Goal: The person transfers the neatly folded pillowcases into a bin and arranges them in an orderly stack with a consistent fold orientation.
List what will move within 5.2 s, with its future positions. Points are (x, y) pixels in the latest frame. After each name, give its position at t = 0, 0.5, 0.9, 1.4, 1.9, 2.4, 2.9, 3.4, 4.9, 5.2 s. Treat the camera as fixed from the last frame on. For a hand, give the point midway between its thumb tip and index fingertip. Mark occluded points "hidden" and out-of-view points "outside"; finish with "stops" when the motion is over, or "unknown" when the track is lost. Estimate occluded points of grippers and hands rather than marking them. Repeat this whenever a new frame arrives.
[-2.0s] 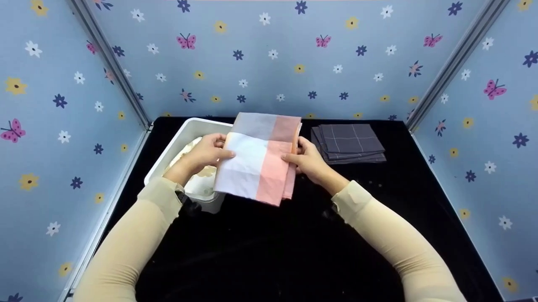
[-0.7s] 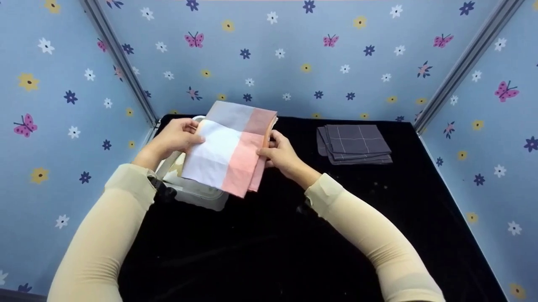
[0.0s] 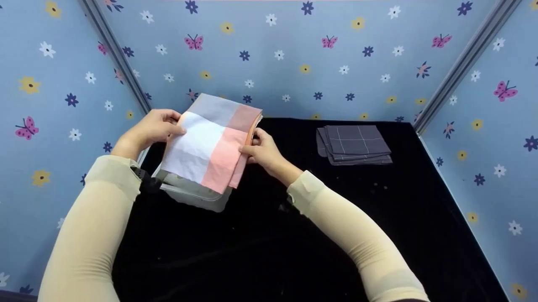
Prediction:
pink, white and grey checked pillowcase: (213, 141) (201, 147) (199, 151) (199, 156) (199, 156) (200, 158) (202, 162) (198, 158) stops
left hand: (181, 124) (171, 126) (170, 132) (170, 138) (170, 140) (172, 142) (183, 138) (204, 137) (238, 135) (241, 135)
right hand: (235, 138) (225, 141) (223, 147) (222, 151) (221, 149) (225, 149) (241, 148) (261, 149) (300, 152) (305, 153)

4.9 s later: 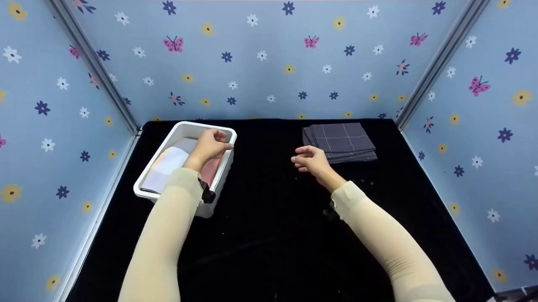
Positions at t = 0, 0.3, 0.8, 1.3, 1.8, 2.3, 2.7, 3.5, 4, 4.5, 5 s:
right hand: (288, 152) (292, 154) (298, 157) (304, 161) (315, 163) (322, 161) (320, 158) (317, 153) (318, 151) (318, 153) (320, 149)

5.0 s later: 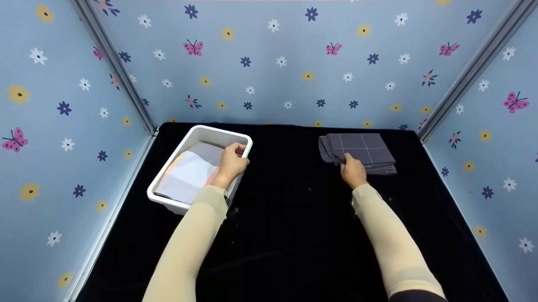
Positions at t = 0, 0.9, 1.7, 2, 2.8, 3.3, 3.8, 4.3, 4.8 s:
dark grey grid-pattern pillowcase: (358, 152) (357, 151) (351, 147) (339, 150) (325, 168) (328, 181) (329, 188) (329, 192) (328, 195)
left hand: (241, 152) (241, 151) (240, 151) (240, 151) (241, 150) (245, 141) (258, 142) (273, 150) (285, 165)
right hand: (336, 159) (337, 156) (345, 147) (341, 150) (331, 171) (322, 190) (317, 203) (315, 211) (324, 196)

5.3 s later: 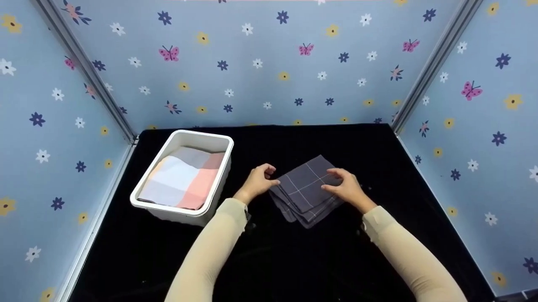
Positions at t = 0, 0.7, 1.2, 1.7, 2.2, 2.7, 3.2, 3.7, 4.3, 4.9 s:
dark grey grid-pattern pillowcase: (310, 189) (310, 189) (311, 188) (312, 188) (312, 188) (310, 184) (307, 181) (303, 181) (298, 181) (297, 179)
left hand: (271, 172) (275, 178) (277, 177) (281, 179) (280, 180) (279, 181) (275, 179) (275, 165) (279, 167) (278, 168)
right hand: (319, 175) (331, 170) (329, 170) (329, 172) (329, 172) (327, 163) (319, 160) (310, 161) (302, 164) (310, 159)

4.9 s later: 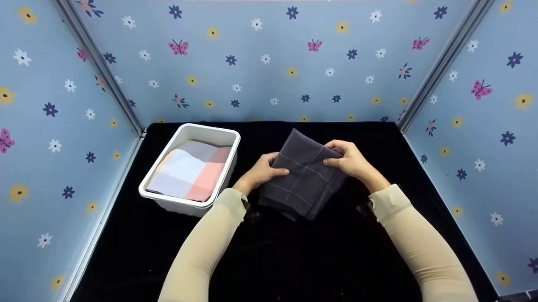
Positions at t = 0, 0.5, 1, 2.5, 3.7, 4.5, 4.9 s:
dark grey grid-pattern pillowcase: (303, 174) (304, 175) (303, 174) (296, 164) (284, 168) (267, 154) (257, 149)
left hand: (284, 163) (288, 166) (292, 160) (273, 149) (254, 155) (234, 139) (223, 132)
right hand: (317, 154) (320, 157) (322, 156) (311, 156) (300, 153) (284, 136) (275, 129)

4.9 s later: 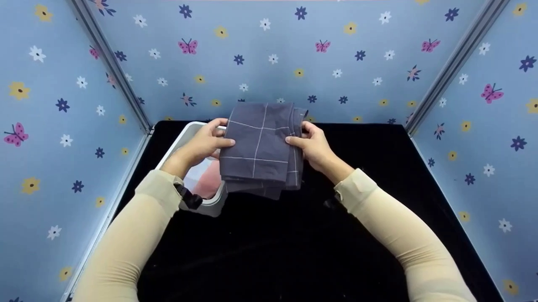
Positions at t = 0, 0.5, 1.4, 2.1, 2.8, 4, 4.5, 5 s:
dark grey grid-pattern pillowcase: (262, 148) (248, 142) (214, 143) (198, 151) (196, 152) (200, 159) (203, 162) (203, 162)
left hand: (229, 130) (215, 122) (184, 121) (168, 129) (166, 132) (172, 135) (194, 128) (214, 126)
right hand: (281, 129) (267, 122) (236, 125) (218, 136) (215, 141) (231, 144) (253, 140) (283, 139)

